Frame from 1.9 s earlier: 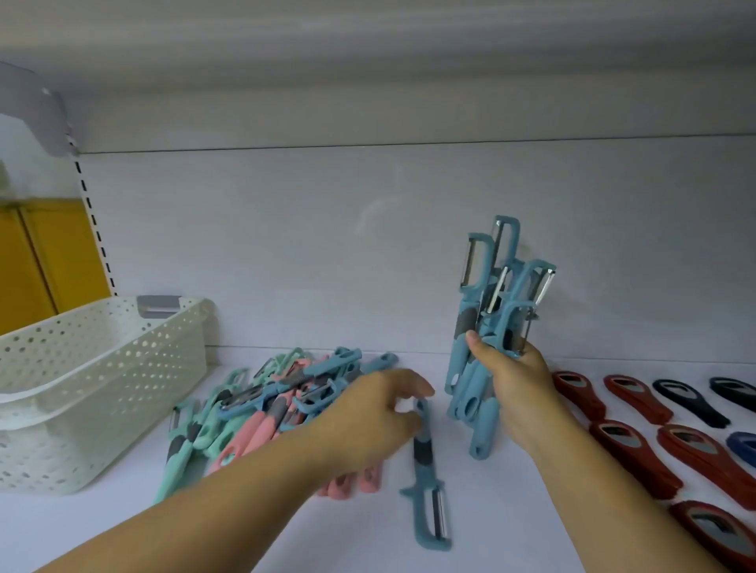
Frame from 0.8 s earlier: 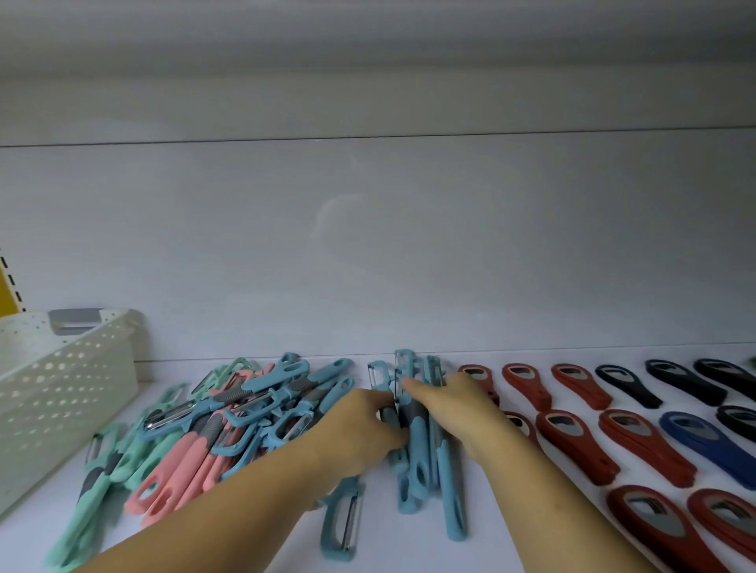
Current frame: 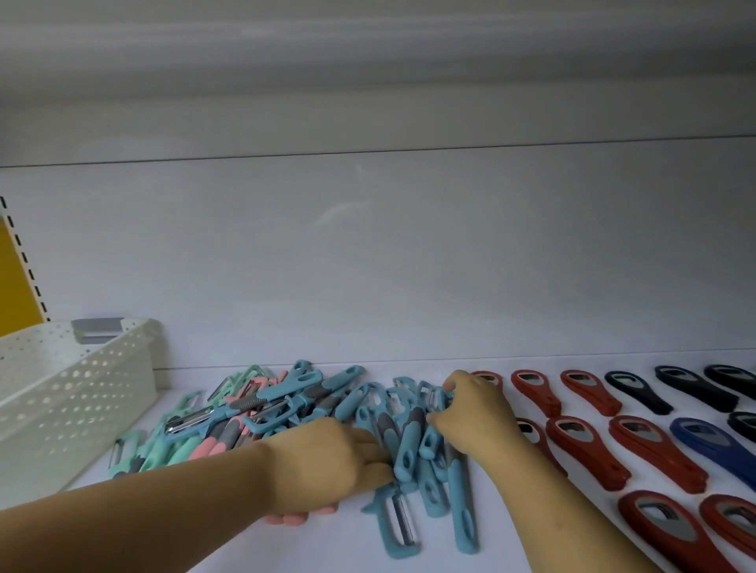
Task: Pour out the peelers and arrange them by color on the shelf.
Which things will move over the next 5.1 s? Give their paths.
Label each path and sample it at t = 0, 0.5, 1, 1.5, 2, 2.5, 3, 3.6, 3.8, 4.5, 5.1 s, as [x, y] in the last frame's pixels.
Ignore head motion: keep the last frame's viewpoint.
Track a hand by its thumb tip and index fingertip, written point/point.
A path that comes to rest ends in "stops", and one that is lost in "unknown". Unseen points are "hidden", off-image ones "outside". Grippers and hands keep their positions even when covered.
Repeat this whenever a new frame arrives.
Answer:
bunch of blue peelers: [422, 437] [427, 441] [422, 437] [429, 446] [429, 433] [434, 425] [419, 430] stops
blue peeler: [384, 484] [396, 359] [392, 439] [401, 457] hidden hidden hidden hidden hidden hidden hidden
bunch of blue peelers: [302, 396] [302, 396] [302, 396] [302, 396] [302, 396] [302, 396] [318, 427] [314, 423] [308, 413] [324, 311] [412, 415]
left hand: [350, 478]/[381, 469] [388, 339]/[410, 345] [389, 422]/[394, 440] [426, 474]/[425, 456] [458, 487]/[425, 393] [432, 444]/[431, 377] [360, 413]/[335, 373] [335, 388]/[323, 360] [325, 368]/[317, 338] [343, 279]/[343, 254] [418, 426]/[439, 431]
right hand: [436, 406]/[446, 390] [434, 385]/[443, 389] [434, 415]/[427, 384] [452, 404]/[447, 397] [439, 405]/[438, 412] [427, 386]/[441, 387] [414, 394]/[431, 389] [416, 395]/[429, 390] [417, 395]/[431, 388] [414, 390]/[431, 372] [434, 375]/[426, 384]

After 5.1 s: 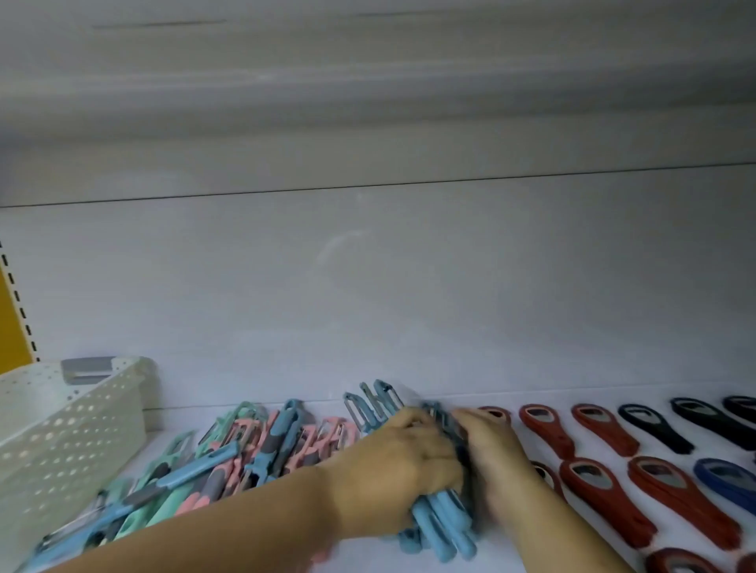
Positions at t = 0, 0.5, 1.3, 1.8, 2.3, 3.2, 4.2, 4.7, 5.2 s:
bunch of blue peelers: [458, 461] [439, 490] [419, 482] [417, 481] [419, 480] [423, 474] [408, 477] stops
bunch of blue peelers: [416, 470] [402, 458] [403, 469] [412, 473] [409, 474] hidden hidden hidden hidden
pair of blue peelers: [275, 443] [275, 443] [275, 443] [275, 443] [275, 443] [275, 443] [265, 480] stops
left hand: [422, 476]/[446, 481] [381, 460]/[398, 402] [371, 445]/[383, 405] [414, 471]/[411, 424] [423, 461]/[415, 417] [415, 457]/[411, 409] [297, 441]/[284, 425] [289, 442]/[278, 435] [295, 430]/[289, 426]
right hand: [438, 415]/[430, 424] [440, 433]/[435, 425] [426, 436]/[437, 423] [431, 450]/[424, 425] [442, 452]/[436, 458] [422, 435]/[428, 421] [415, 437]/[426, 414] stops

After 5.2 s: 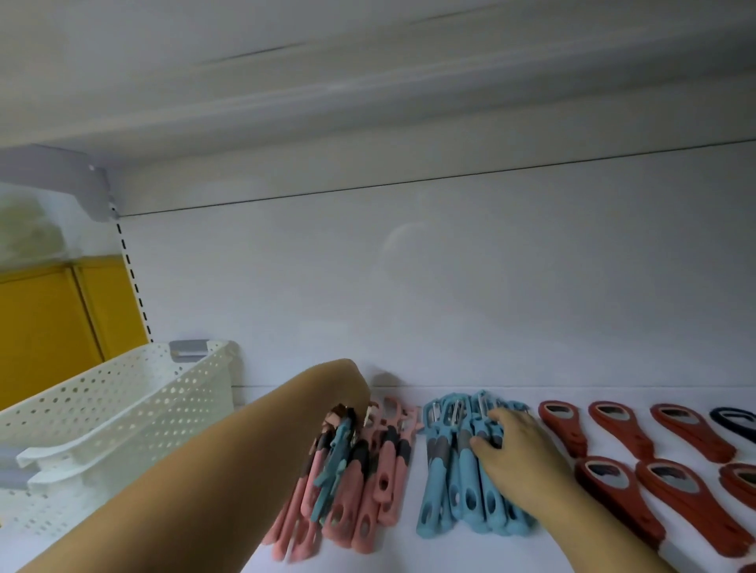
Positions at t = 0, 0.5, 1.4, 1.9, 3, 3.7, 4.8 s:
bunch of blue peelers: [468, 463] [468, 463] [488, 462] [473, 458] stops
pair of blue peelers: [339, 449] [327, 385] [522, 420] [487, 423] [490, 452] hidden hidden
blue peeler: [237, 458] [237, 458] [237, 458] [237, 458] [237, 458] [360, 375] [463, 442]
left hand: [360, 412]/[355, 407] [345, 363]/[336, 346] [451, 442]/[480, 419] [477, 446]/[470, 401] [413, 413]/[431, 405] [377, 375]/[391, 357] [479, 455]/[470, 423]
right hand: [471, 424]/[483, 404] [477, 417]/[488, 400] [505, 395]/[496, 404] [479, 398]/[475, 395] [481, 426]/[484, 421] [498, 418]/[494, 415] [491, 431]/[489, 409]

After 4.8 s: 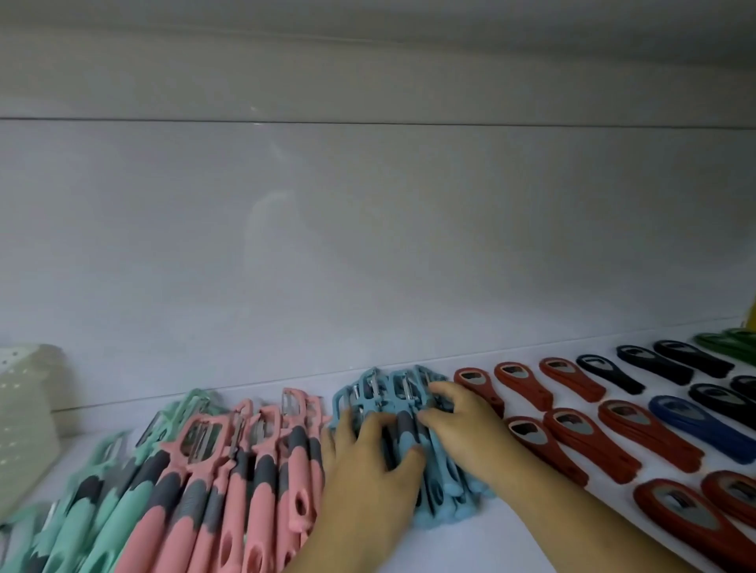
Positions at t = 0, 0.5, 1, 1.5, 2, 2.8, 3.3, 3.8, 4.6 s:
left hand: [423, 442]/[404, 407] [484, 535]/[406, 386] [500, 531]/[419, 391] [462, 487]/[413, 396] [396, 418]/[392, 409] [447, 470]/[427, 410] [478, 511]/[436, 397] [486, 537]/[411, 393] [464, 498]/[397, 392]
right hand: [422, 410]/[415, 386] [416, 392]/[408, 360] [429, 401]/[418, 370] [429, 398]/[427, 373] [418, 401]/[420, 378] [434, 403]/[421, 382] [432, 408]/[417, 380] [441, 383]/[436, 368] [414, 412]/[417, 401]

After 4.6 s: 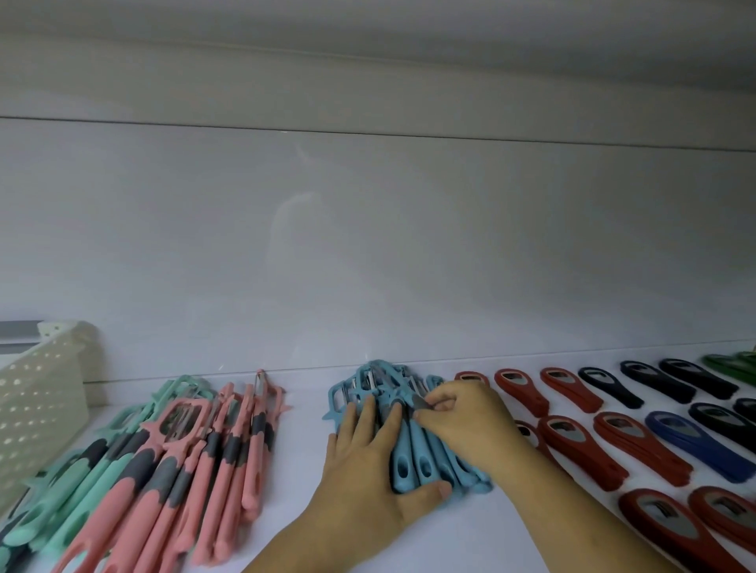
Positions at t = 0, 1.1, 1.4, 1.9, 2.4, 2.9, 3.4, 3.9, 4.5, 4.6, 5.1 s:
bunch of pink peelers: [189, 469] [189, 469] [189, 469] [184, 488] [206, 481] [229, 478] [257, 464] [258, 459] [282, 439] [281, 441] [256, 462]
left hand: [451, 488]/[396, 388] [453, 493]/[404, 384] [441, 457]/[415, 383] [112, 492]/[142, 475] [185, 517]/[193, 499] [181, 487]/[201, 478] [236, 468]/[230, 479] [240, 466]/[225, 433] [269, 436]/[280, 425] [272, 433]/[286, 420] [219, 469]/[230, 459]
right hand: [411, 408]/[416, 398] [410, 401]/[406, 398] [416, 392]/[419, 381] [334, 401]/[328, 417] [178, 517]/[198, 474] [201, 489]/[255, 413] [279, 427]/[277, 402] [259, 447]/[268, 420] [281, 413]/[290, 401] [282, 415]/[289, 403] [266, 455]/[291, 396]

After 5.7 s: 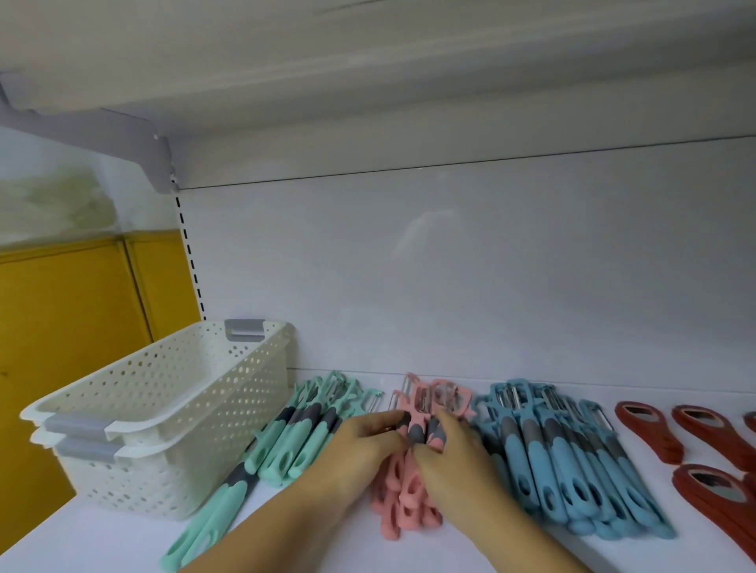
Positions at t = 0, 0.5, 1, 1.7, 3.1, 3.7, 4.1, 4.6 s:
bunch of pink peelers: [415, 449] [420, 454] [433, 456] [430, 440] [428, 438] [434, 442] [413, 442] [413, 442]
pair of mint green peelers: [234, 487] [234, 487] [234, 487] [234, 487] [234, 487] [234, 487] [208, 505] [214, 499]
left hand: [411, 445]/[419, 421] [437, 435]/[435, 405] [440, 568]/[451, 418] [456, 531]/[444, 403] [453, 498]/[447, 400] [457, 489]/[430, 378] [232, 531]/[244, 474] [214, 533]/[216, 510]
right hand: [417, 438]/[431, 397] [432, 431]/[433, 405] [445, 434]/[441, 403] [444, 427]/[429, 401] [429, 431]/[436, 391] [473, 396]/[457, 392] [386, 440]/[371, 451] [264, 486]/[269, 428]

